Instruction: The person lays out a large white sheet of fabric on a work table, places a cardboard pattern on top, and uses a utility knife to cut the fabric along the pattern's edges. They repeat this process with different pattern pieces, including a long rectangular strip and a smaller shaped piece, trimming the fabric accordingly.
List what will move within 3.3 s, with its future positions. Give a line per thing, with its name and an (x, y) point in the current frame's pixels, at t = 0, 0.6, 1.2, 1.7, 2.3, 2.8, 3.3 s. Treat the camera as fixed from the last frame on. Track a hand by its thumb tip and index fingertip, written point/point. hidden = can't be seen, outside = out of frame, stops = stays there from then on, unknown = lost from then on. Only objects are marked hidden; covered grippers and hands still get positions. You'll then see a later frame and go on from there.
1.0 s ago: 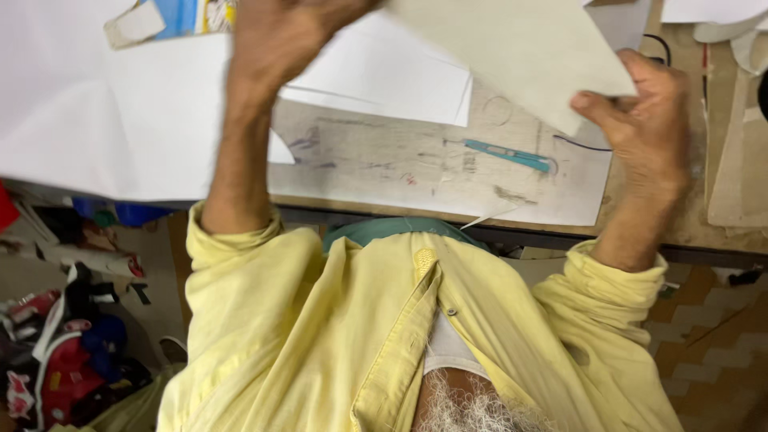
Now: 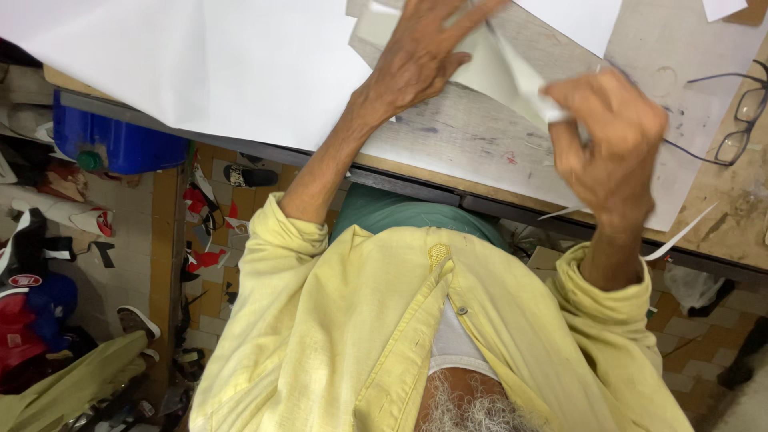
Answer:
off-white cut fabric piece: (486, 66) (355, 89) hidden hidden hidden hidden hidden
printed brown and blue cardboard pattern: outside outside outside outside outside (563, 132) (636, 367)
left hand: (463, 51)/(475, 19) (319, 109)/(301, 56) unknown
right hand: (561, 96)/(552, 93) (377, 82)/(389, 60) (224, 64)/outside (424, 128)/(422, 154) (460, 213)/(455, 210) (504, 254)/(542, 232) (651, 376)/(656, 394)

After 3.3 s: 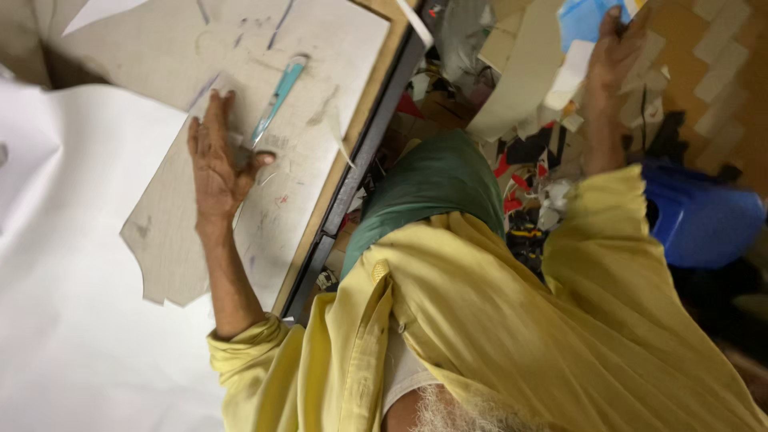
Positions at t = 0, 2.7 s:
printed brown and blue cardboard pattern: (588, 26) (457, 59)
large white fabric sheet: (78, 300) (157, 318)
left hand: (283, 162)/(218, 97) outside

